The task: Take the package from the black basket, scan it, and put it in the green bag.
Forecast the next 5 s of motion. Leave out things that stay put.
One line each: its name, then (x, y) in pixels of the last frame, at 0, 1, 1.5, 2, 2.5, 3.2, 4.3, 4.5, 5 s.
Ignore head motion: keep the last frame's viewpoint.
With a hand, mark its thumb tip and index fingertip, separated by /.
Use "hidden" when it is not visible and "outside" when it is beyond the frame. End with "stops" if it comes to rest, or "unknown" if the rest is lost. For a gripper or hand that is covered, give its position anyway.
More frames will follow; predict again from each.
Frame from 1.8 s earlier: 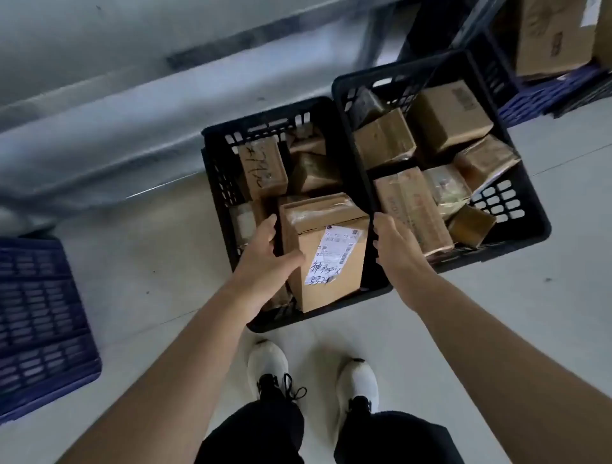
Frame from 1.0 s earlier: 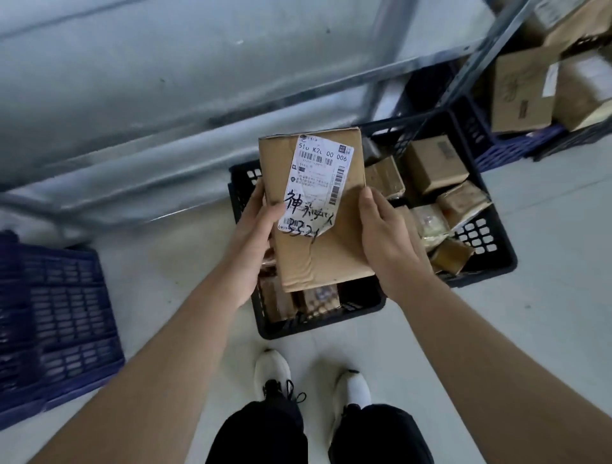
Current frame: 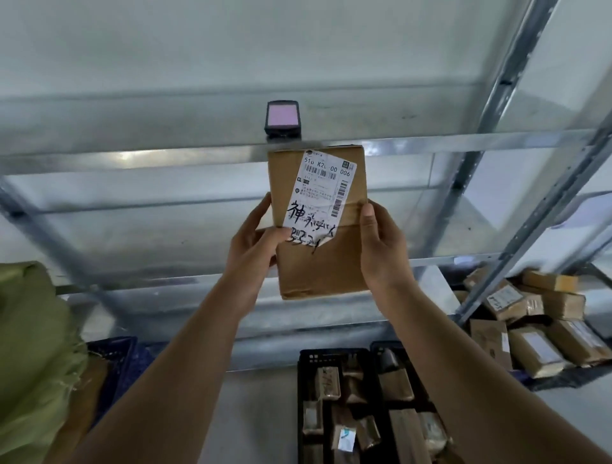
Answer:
large cardboard box with handwritten white label: (319, 222) (213, 155) (201, 155) (189, 143) (188, 161) (193, 203) (186, 248) (176, 243) (55, 277)
black handheld scanner with pink screen: (283, 119) (266, 105) (268, 114) (246, 71) (224, 105) (274, 298) outside (257, 437) (7, 387)
left hand: (289, 231)/(274, 195) (166, 149)/(168, 130) (154, 152)/(156, 134) (144, 142)/(135, 120) (141, 159)/(135, 138) (165, 236)/(141, 187) (139, 274)/(118, 203) (136, 265)/(109, 211) outside
right hand: (371, 205)/(353, 203) (253, 116)/(285, 106) (263, 124)/(292, 106) (230, 55)/(249, 74) (262, 87)/(229, 93) (307, 214)/(235, 238) (280, 341)/(226, 397) (286, 309)/(219, 335) (155, 249)/(12, 266)

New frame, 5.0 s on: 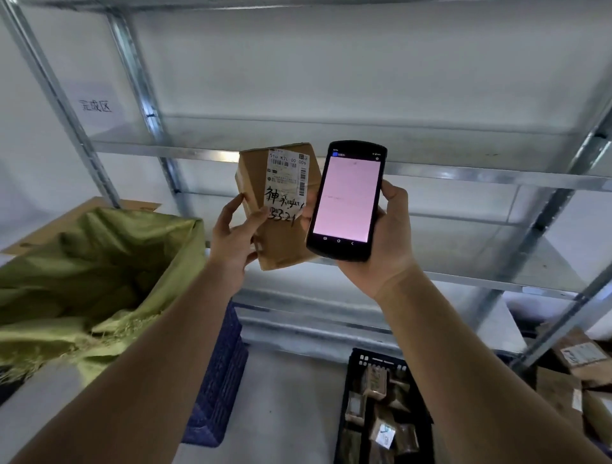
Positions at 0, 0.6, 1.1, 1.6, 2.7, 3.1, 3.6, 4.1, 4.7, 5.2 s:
large cardboard box with handwritten white label: (280, 205) (104, 216) (104, 240) (120, 277) (152, 292) (160, 298) (160, 298) hidden hidden hidden
black handheld scanner with pink screen: (346, 200) (130, 198) (114, 194) (130, 208) (143, 218) (135, 214) (120, 226) (123, 264) (324, 391) (441, 392)
left hand: (268, 209)/(247, 196) (86, 216)/(72, 207) (83, 235)/(73, 235) (108, 267)/(95, 278) (137, 283)/(137, 291) (125, 247)/(134, 255) (94, 232)/(103, 235) (96, 243)/(117, 245) (269, 339)/(277, 335) (366, 349)/(367, 347)
right hand: (369, 180)/(323, 178) (148, 178)/(110, 182) (130, 180)/(100, 185) (137, 195)/(119, 203) (154, 211)/(132, 213) (144, 205)/(126, 208) (131, 212)/(109, 219) (135, 249)/(112, 253) (347, 383)/(314, 368) (464, 385)/(429, 380)

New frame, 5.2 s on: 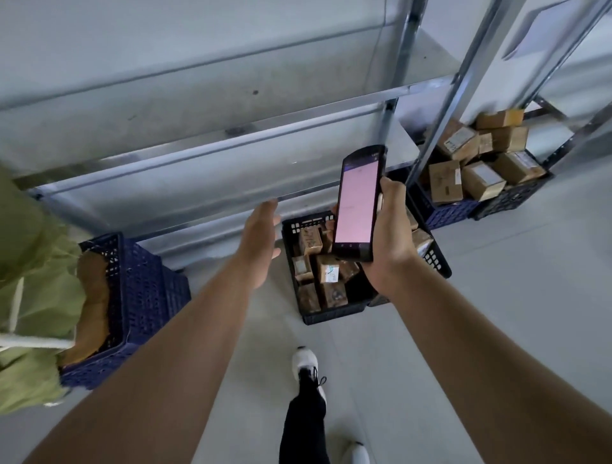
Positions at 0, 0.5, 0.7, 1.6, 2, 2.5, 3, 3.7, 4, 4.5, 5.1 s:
black handheld scanner with pink screen: (359, 203) (354, 197) (350, 205) (343, 232) (345, 228) (342, 202) (358, 180) (447, 57) (432, 37) (440, 71) (437, 71)
small taped cardboard box with black writing: (310, 239) (310, 239) (310, 239) (315, 236) (315, 227) (309, 199) (302, 161) outside outside outside outside
left hand: (273, 201)/(276, 202) (304, 197)/(307, 201) (309, 207)/(314, 211) (320, 248)/(319, 232) (313, 219)/(303, 218) (297, 198)/(302, 207) (279, 167)/(296, 171) outside outside outside outside
right hand: (378, 184)/(345, 198) (365, 182)/(348, 194) (358, 192)/(346, 203) (348, 223)/(336, 231) (350, 218)/(338, 228) (350, 192)/(332, 202) (368, 163)/(340, 178) outside/(400, 50) outside/(377, 36) outside/(378, 68) outside/(371, 56)

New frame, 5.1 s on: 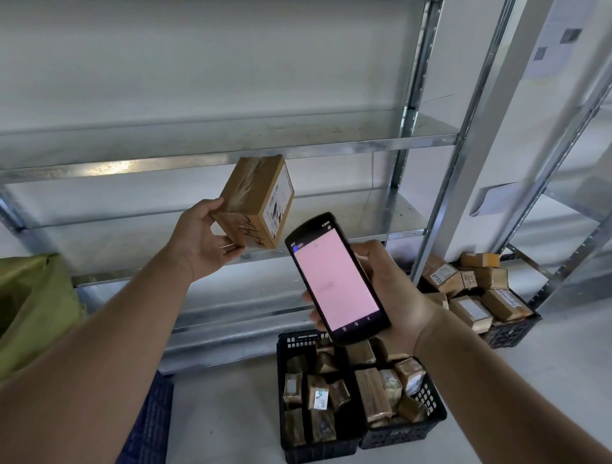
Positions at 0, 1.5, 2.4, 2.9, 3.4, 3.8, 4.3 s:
black handheld scanner with pink screen: (337, 278) outside outside outside outside (168, 376) (317, 331)
small taped cardboard box with black writing: (254, 202) outside outside hidden hidden hidden hidden
left hand: (226, 202)/(237, 205) outside outside outside outside/(32, 291) (140, 317)/(162, 310) (276, 306)/(284, 307)
right hand: (348, 243)/(308, 267) outside outside outside (14, 344)/outside (188, 366)/(164, 356) (333, 322)/(308, 325)

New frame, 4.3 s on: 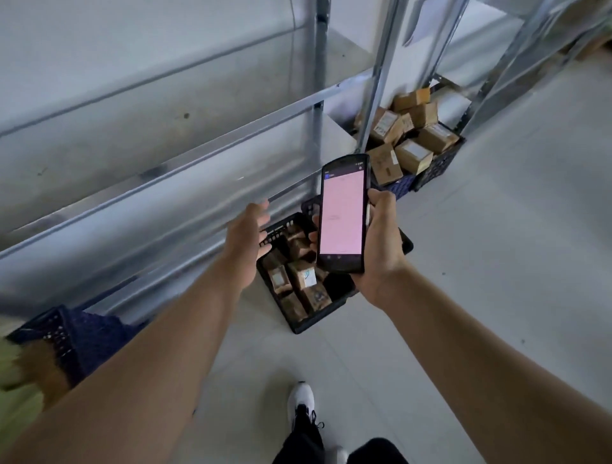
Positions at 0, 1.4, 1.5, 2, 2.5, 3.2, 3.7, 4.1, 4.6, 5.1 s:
black handheld scanner with pink screen: (343, 213) (338, 253) (338, 254) (339, 249) (351, 209) (439, 101) outside outside outside (595, 28)
small cardboard box with green print and blue-white sticker: (302, 275) (305, 268) (304, 270) (303, 254) (303, 202) (326, 70) outside hidden hidden outside
left hand: (263, 206)/(269, 205) (299, 265)/(297, 274) (299, 266)/(297, 275) (291, 257)/(300, 261) (289, 213)/(291, 213) (290, 94)/(269, 108) outside outside outside outside
right hand: (364, 195)/(325, 211) (343, 243)/(334, 249) (341, 243)/(333, 251) (343, 239)/(332, 249) (357, 194)/(340, 209) (458, 63)/(412, 97) outside outside outside outside/(522, 45)

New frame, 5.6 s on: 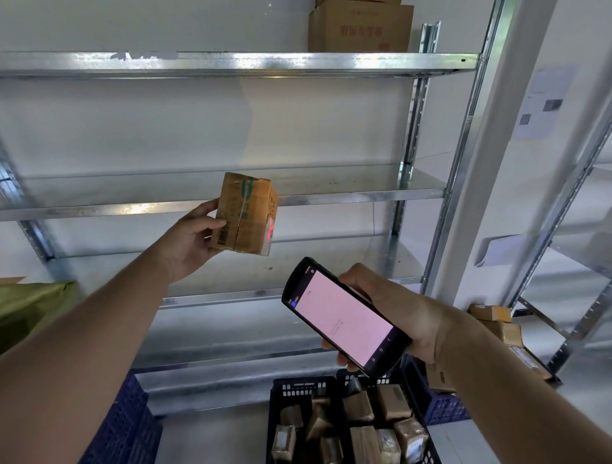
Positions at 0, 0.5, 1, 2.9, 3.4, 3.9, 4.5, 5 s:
black handheld scanner with pink screen: (345, 318) (341, 299) (227, 252) (4, 287) (39, 295) (130, 350) (277, 353) (326, 379)
small cardboard box with green print and blue-white sticker: (245, 213) (237, 216) (137, 238) outside hidden hidden hidden hidden
left hand: (225, 225)/(233, 203) (216, 228)/(223, 210) (114, 253)/(120, 242) outside (25, 299)/(42, 306) (108, 318)/(122, 327) (246, 340)/(251, 347) (292, 377)/(293, 383)
right hand: (338, 278)/(320, 317) (348, 263)/(317, 293) (245, 230)/(210, 233) (13, 276)/(3, 282) (48, 283)/(42, 285) (140, 338)/(131, 341) (288, 343)/(277, 351) (337, 369)/(324, 377)

